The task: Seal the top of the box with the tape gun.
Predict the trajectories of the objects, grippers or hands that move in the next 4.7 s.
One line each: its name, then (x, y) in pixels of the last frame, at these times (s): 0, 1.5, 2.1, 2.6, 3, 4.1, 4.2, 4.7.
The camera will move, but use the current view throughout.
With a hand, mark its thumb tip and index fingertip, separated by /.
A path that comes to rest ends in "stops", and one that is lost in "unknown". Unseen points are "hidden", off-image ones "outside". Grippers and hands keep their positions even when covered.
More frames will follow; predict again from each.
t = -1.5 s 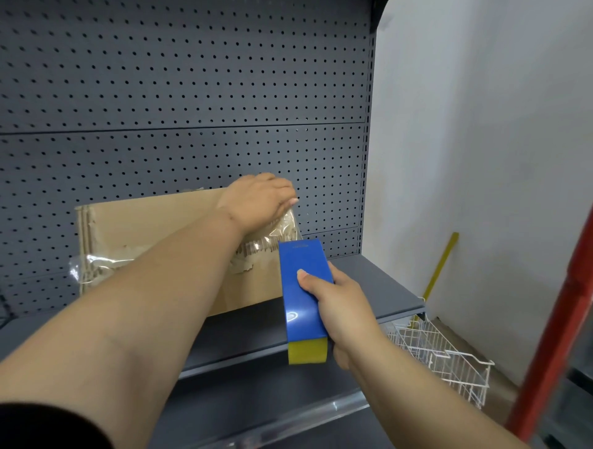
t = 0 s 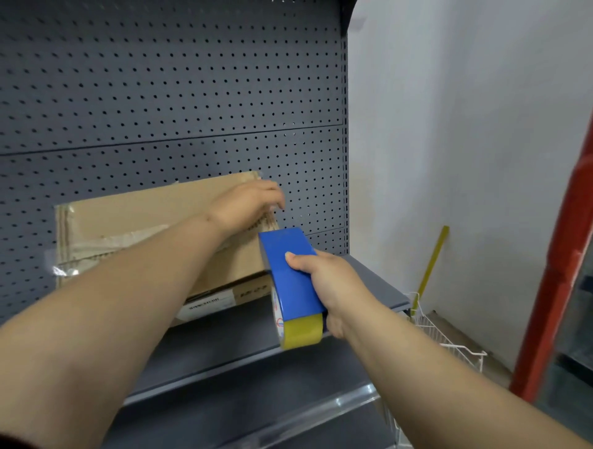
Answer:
brown cardboard box: (169, 248) (169, 251) (171, 247) (170, 243) (171, 249) (176, 314) (175, 311) (191, 311)
blue tape gun with yellowish tape roll: (293, 285) (302, 340) (299, 314) (314, 317) (363, 269) (229, 292) (214, 285) (143, 269)
left hand: (266, 208)/(278, 207) (269, 214)/(269, 213) (274, 216)/(290, 215) (292, 242)/(282, 240) (290, 257)/(284, 239) (186, 308)/(180, 250) (188, 300)/(181, 245) (86, 199)/(112, 204)
right hand: (281, 256)/(281, 256) (280, 316)/(292, 301) (282, 288)/(292, 278) (288, 289)/(301, 265) (347, 243)/(361, 228) (207, 284)/(243, 233) (188, 277)/(229, 229) (115, 271)/(163, 213)

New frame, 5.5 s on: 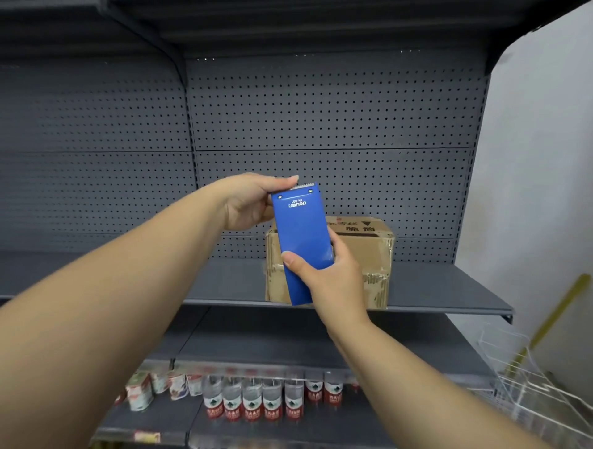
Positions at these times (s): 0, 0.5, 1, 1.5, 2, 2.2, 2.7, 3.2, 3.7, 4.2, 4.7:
brown cardboard box: (335, 263) (335, 263) (335, 263) (335, 263) (335, 263) (335, 263) (335, 263) (334, 260) (331, 255) (341, 245) (341, 255)
blue tape gun with yellowish tape roll: (304, 243) (294, 269) (266, 268) (272, 269) (273, 273) (271, 274) (270, 274) (271, 272) (267, 269) (278, 256) (277, 270)
left hand: (300, 179)/(301, 197) (291, 220)/(293, 227) (271, 225)/(275, 231) (285, 225)/(279, 226) (282, 229)/(276, 229) (281, 232)/(275, 230) (280, 230)/(278, 227) (283, 240)/(280, 229) (290, 216)/(284, 219) (298, 201)/(290, 207) (300, 212)/(304, 212)
right hand: (280, 255)/(311, 223) (273, 283)/(307, 245) (251, 258)/(264, 258) (261, 259)/(265, 264) (263, 261)/(269, 266) (261, 262)/(268, 267) (260, 261)/(267, 267) (263, 258)/(269, 265) (263, 256)/(265, 263) (273, 243)/(275, 251) (272, 258)/(276, 266)

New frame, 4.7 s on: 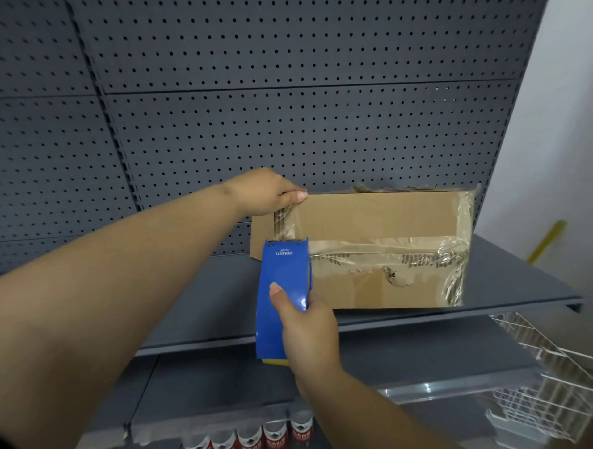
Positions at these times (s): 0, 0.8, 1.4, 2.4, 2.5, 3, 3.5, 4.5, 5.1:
brown cardboard box: (365, 249) (368, 256) (369, 250) (367, 225) (368, 222) (366, 220) (367, 221) (368, 223) (372, 219)
blue tape gun with yellowish tape roll: (284, 300) (281, 315) (276, 310) (271, 295) (269, 293) (266, 289) (269, 289) (272, 320) (295, 339)
left hand: (304, 191)/(306, 190) (311, 213)/(303, 209) (331, 219)/(316, 192) (324, 189)/(297, 179) (323, 186)/(297, 177) (317, 179)/(303, 165) (326, 204)/(317, 153) (331, 213)/(329, 159) (343, 202)/(341, 152)
right hand: (274, 282)/(279, 291) (272, 299)/(277, 301) (268, 293)/(274, 299) (262, 271)/(267, 292) (261, 270)/(267, 289) (256, 266)/(263, 283) (262, 267)/(264, 282) (263, 303)/(280, 302) (286, 324)/(294, 324)

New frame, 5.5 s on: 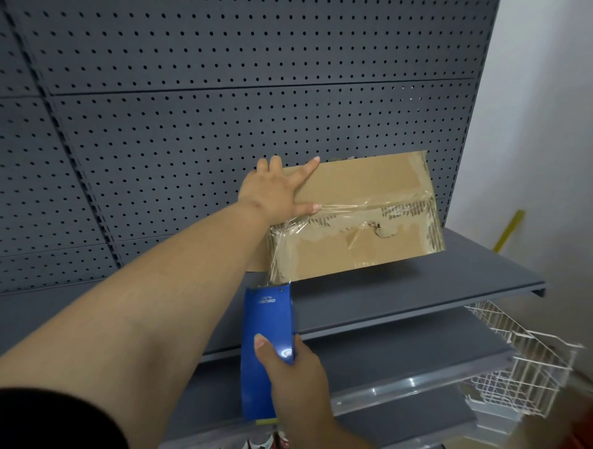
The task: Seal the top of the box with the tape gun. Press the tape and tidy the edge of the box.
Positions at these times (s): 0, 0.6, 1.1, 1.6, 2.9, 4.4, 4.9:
brown cardboard box: (348, 218) (350, 215) (349, 216) (350, 217) (349, 220) (342, 263) (332, 260)
blue tape gun with yellowish tape roll: (267, 352) (282, 350) (286, 358) (277, 348) (284, 344) (517, 112) (467, 200)
left hand: (321, 201)/(315, 151) (322, 199)/(316, 148) (322, 199)/(316, 149) (320, 200)/(315, 149) (320, 206)/(318, 156) (435, 242)/(391, 217) (453, 218)/(433, 193)
right hand: (260, 334)/(266, 335) (273, 335)/(275, 333) (280, 336)/(279, 339) (271, 320)/(272, 340) (281, 311)/(284, 340) (483, 113)/(476, 107) (448, 200)/(458, 185)

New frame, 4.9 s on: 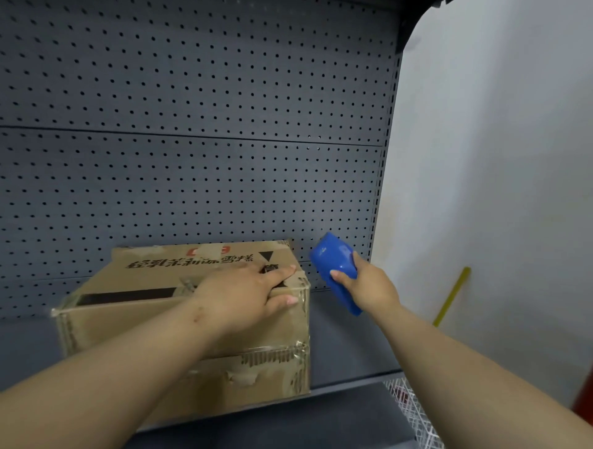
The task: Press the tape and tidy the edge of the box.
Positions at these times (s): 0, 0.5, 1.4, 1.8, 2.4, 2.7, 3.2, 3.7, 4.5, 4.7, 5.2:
brown cardboard box: (190, 329) (191, 328) (216, 329) stops
blue tape gun with yellowish tape roll: (338, 271) (326, 304) (336, 329) stops
left hand: (298, 296)/(298, 263) (301, 295)/(294, 260) (57, 327)/(53, 293) (69, 346)/(69, 312) (65, 328)/(83, 304) (44, 317)/(66, 288) (67, 358)/(72, 333) (33, 369)/(61, 345) (39, 389)/(75, 377) (60, 403)/(99, 390) (95, 411)/(82, 401)
right hand: (333, 267)/(352, 251) (314, 314)/(326, 284) (147, 283)/(178, 263) (155, 283)/(178, 283) (154, 283)/(182, 286) (153, 284)/(180, 285) (152, 287)/(179, 287) (148, 289)/(175, 283) stops

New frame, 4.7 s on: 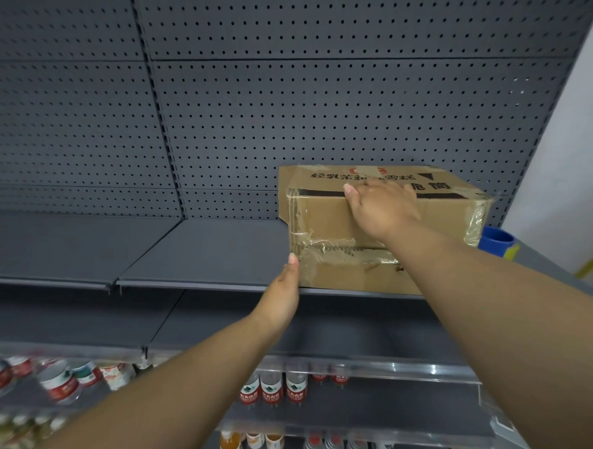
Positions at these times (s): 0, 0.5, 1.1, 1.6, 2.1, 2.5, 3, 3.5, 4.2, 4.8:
left hand: (295, 251)/(300, 257) (302, 268)/(291, 261) (291, 261)/(288, 267) (288, 260)/(287, 264) (299, 266)/(288, 262) (307, 276)/(285, 275) (308, 273)/(274, 233) (299, 251)/(293, 235) (306, 279)/(284, 227) (317, 161)/(301, 158)
right hand: (348, 181)/(353, 186) (349, 180)/(352, 187) (347, 182)/(352, 188) (347, 181)/(350, 188) (346, 180)/(350, 187) (347, 181)/(349, 186) (346, 181)/(348, 185) (346, 181)/(348, 188) (345, 181)/(349, 185) (358, 167)/(363, 159)

